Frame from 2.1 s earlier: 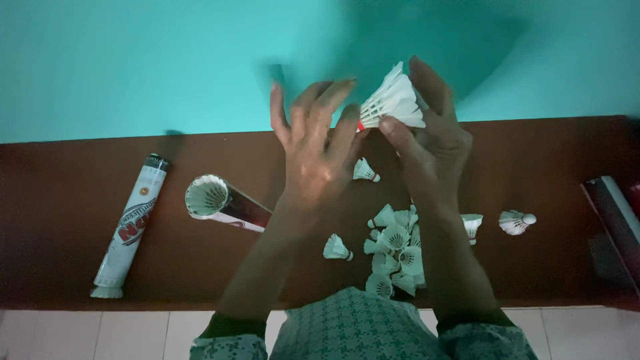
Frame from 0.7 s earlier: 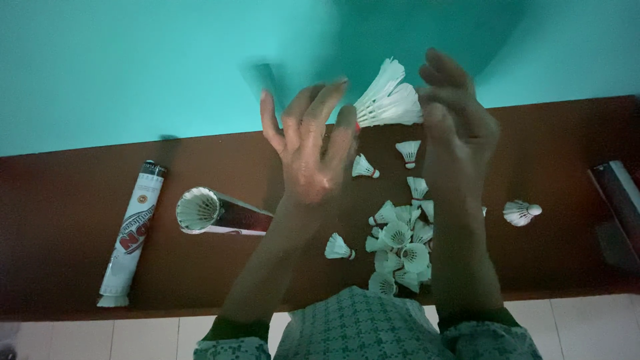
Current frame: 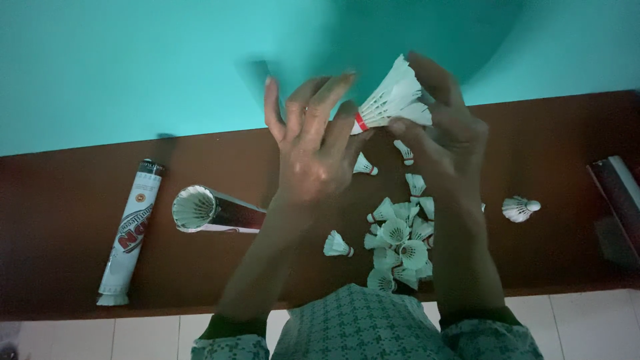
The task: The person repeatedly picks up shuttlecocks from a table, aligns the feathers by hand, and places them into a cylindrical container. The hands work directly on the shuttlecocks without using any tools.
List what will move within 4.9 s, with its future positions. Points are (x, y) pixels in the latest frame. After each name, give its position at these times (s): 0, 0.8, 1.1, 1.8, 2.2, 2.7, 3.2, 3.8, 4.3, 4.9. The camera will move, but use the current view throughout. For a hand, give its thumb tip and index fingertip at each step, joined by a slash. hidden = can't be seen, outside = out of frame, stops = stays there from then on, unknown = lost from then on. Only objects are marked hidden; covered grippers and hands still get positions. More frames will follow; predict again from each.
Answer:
left hand: (372, 119)/(358, 112) (359, 110)/(356, 112) (358, 109)/(354, 116) (374, 122)/(360, 112) (365, 127)/(354, 120) (362, 116)/(354, 114) (347, 110)/(353, 116) (378, 123)/(358, 115) (372, 129)/(357, 117) (368, 121)/(357, 112)
right hand: (392, 129)/(395, 116) (383, 127)/(385, 102) (401, 124)/(401, 125) (388, 124)/(406, 65) (413, 116)/(409, 112) (379, 132)/(389, 66) (419, 108)/(417, 103) (383, 122)/(394, 67) (408, 118)/(409, 121) (390, 128)/(395, 85)

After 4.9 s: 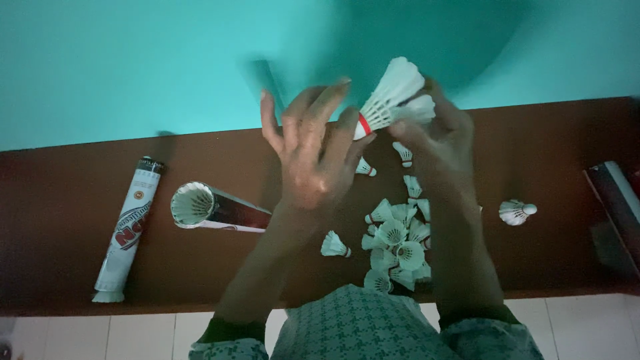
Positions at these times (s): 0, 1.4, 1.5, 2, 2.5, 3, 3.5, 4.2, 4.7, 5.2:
left hand: (371, 120)/(360, 110) (366, 123)/(366, 118) (365, 121)/(367, 120) (366, 125)/(360, 124) (382, 138)/(366, 117) (380, 135)/(366, 121) (367, 129)/(363, 124) (360, 123)/(367, 118) (357, 119)/(367, 121) (386, 135)/(369, 116)
right hand: (393, 126)/(399, 83) (392, 127)/(409, 77) (399, 122)/(413, 70) (449, 97)/(443, 64) (402, 126)/(417, 72) (419, 122)/(408, 87) (417, 118)/(421, 133) (403, 121)/(403, 104) (417, 115)/(417, 77) (399, 120)/(422, 69)

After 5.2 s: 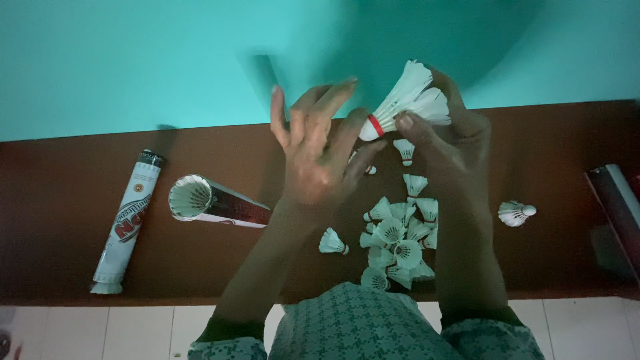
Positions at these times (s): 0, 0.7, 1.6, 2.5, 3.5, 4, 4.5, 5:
white feather shuttlecock with red band: (406, 103) (402, 103) (400, 91) (401, 99) (410, 92) (284, 142) (248, 177) (246, 190)
left hand: (386, 133)/(369, 113) (379, 130)/(368, 114) (363, 103)/(362, 92) (359, 96)/(366, 101) (389, 129)/(372, 99) (268, 145)/(271, 136) (224, 207)/(223, 211) (239, 235)/(255, 198)
right hand: (400, 118)/(423, 67) (436, 118)/(431, 118) (432, 82)/(421, 86) (430, 76)/(428, 103) (431, 110)/(444, 103) (333, 155)/(335, 149) (282, 192)/(277, 138) (269, 228)/(258, 198)

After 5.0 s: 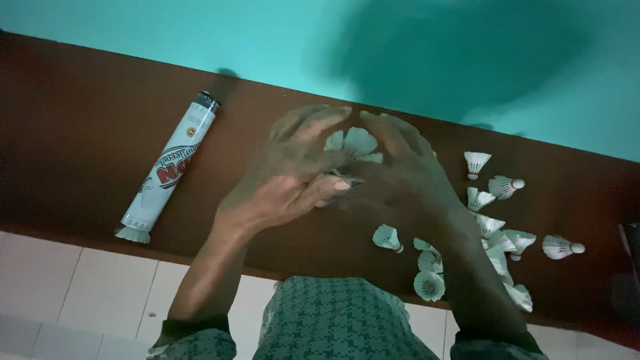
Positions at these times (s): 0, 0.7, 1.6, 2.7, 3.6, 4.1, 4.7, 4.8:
white feather shuttlecock with red band: (352, 149) (346, 159) (309, 138) stops
white feather shuttlecock with red band: hidden hidden hidden (435, 201) (513, 137) (518, 123) (520, 131) (514, 129)
left hand: (348, 188)/(353, 161) (354, 193)/(335, 166) (346, 196)/(384, 184) (383, 207)/(387, 196) (472, 157)/(477, 139) (475, 141)/(481, 129) (475, 149)/(483, 130) (468, 149)/(474, 127)
right hand: (345, 195)/(344, 164) (344, 199)/(356, 173) (497, 159)/(504, 153) (427, 209)/(429, 208) (493, 166)/(528, 135) (495, 151)/(513, 156) (489, 156)/(505, 136) (485, 156)/(501, 137)

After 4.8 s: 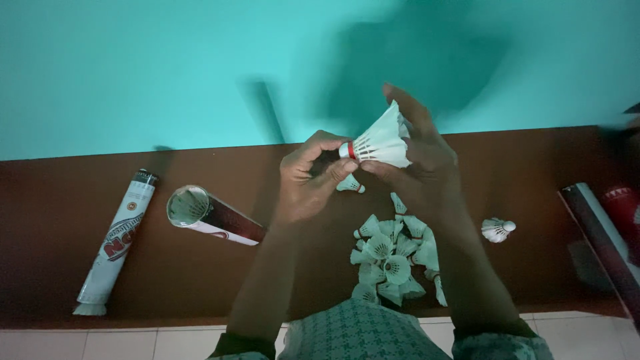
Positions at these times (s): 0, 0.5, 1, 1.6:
left hand: (353, 165)/(351, 146) (347, 165)/(346, 142) (355, 164)/(331, 144) (356, 159)/(324, 157)
right hand: (365, 169)/(369, 151) (357, 166)/(361, 144) (370, 166)/(372, 119) (359, 156)/(369, 122)

